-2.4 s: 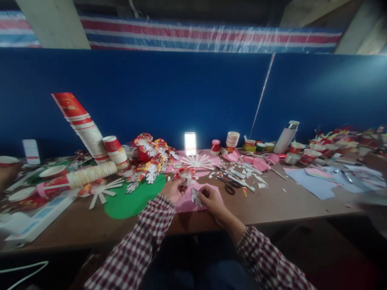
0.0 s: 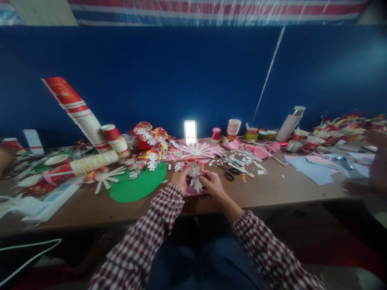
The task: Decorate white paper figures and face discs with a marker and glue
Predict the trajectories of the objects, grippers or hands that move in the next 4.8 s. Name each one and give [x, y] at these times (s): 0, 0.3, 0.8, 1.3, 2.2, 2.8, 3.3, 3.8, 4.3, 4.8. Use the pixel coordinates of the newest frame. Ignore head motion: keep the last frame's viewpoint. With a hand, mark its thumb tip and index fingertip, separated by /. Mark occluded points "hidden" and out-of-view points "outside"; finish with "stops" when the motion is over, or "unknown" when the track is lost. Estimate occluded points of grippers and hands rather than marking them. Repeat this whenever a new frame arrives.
left hand: [192, 166]/[191, 166] [195, 167]/[192, 167] [197, 167]/[197, 169] [198, 173]/[196, 174] [200, 175]/[196, 175] [201, 174]/[199, 175] [200, 174]/[198, 175] [198, 174]/[196, 176] [196, 174]/[194, 173] [196, 176]/[190, 173]
right hand: [199, 177]/[199, 178] [197, 175]/[196, 175] [200, 173]/[198, 172] [199, 173]/[199, 172] [199, 174]/[199, 171] [200, 173]/[201, 170] [199, 175]/[200, 171] stops

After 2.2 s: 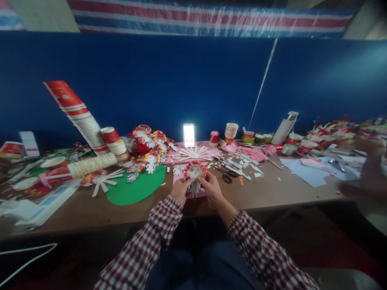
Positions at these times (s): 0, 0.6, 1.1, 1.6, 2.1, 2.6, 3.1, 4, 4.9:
left hand: [198, 177]/[195, 178] [199, 177]/[197, 177] [198, 176]/[196, 177] [197, 176]/[194, 179] [195, 176]/[192, 176] [195, 178]/[188, 176] stops

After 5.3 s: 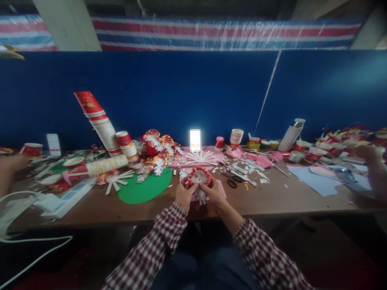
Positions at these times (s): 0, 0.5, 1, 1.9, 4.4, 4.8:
white paper figure cutout: [201, 196] [197, 195] [167, 180] hidden [151, 155] [151, 155]
face disc with red curled rim: [200, 178] [197, 179] [162, 166] hidden [151, 147] [151, 147]
left hand: [200, 182]/[193, 177] [197, 183]/[189, 177] [167, 170]/[161, 168] unknown
right hand: [199, 183]/[202, 180] [196, 184]/[198, 179] [200, 176]/[200, 169] [203, 171]/[203, 167] unknown

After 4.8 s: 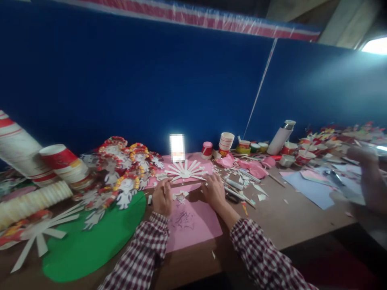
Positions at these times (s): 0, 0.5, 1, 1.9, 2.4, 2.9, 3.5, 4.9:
left hand: [167, 183]/[172, 180] [185, 197]/[182, 191] [182, 193]/[185, 196] [179, 185]/[186, 184] [179, 185]/[181, 180] [179, 187]/[182, 183] [178, 187]/[180, 183] [182, 190]/[185, 188]
right hand: [205, 181]/[203, 178] [203, 185]/[202, 182] [198, 187]/[195, 185] [183, 189]/[178, 184] unknown

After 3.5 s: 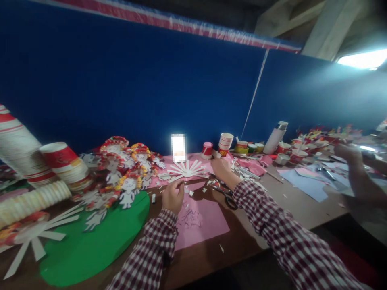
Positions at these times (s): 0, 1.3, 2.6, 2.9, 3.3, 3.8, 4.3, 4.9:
white paper cup cut into a sunburst: [187, 172] [187, 172] [187, 172] [187, 172] [187, 172] [190, 165] [211, 178] [205, 218]
left hand: [183, 184]/[184, 180] [186, 187]/[189, 185] [187, 187]/[190, 186] [188, 186]/[189, 188] [187, 185]/[186, 191] [183, 184]/[184, 180] [174, 188]/[167, 168] [189, 208]/[186, 207]
right hand: [210, 167]/[211, 162] [187, 173]/[188, 170] [221, 159]/[222, 155] unknown

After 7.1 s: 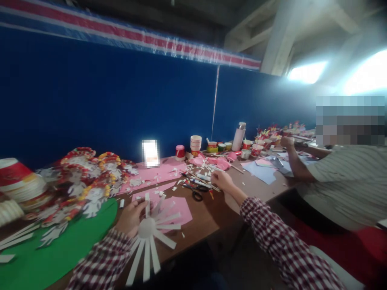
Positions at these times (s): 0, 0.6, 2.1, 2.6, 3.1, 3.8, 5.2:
right hand: [213, 178]/[211, 179] [204, 180]/[207, 179] [169, 190]/[164, 189] [170, 191]/[165, 189] [170, 192]/[164, 192] [165, 189]/[160, 185] [155, 198]/[148, 198]

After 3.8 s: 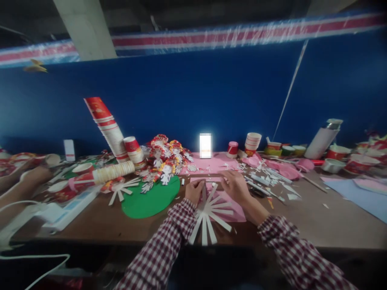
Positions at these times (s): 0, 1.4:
right hand: [220, 179]/[216, 174] [211, 185]/[204, 183]

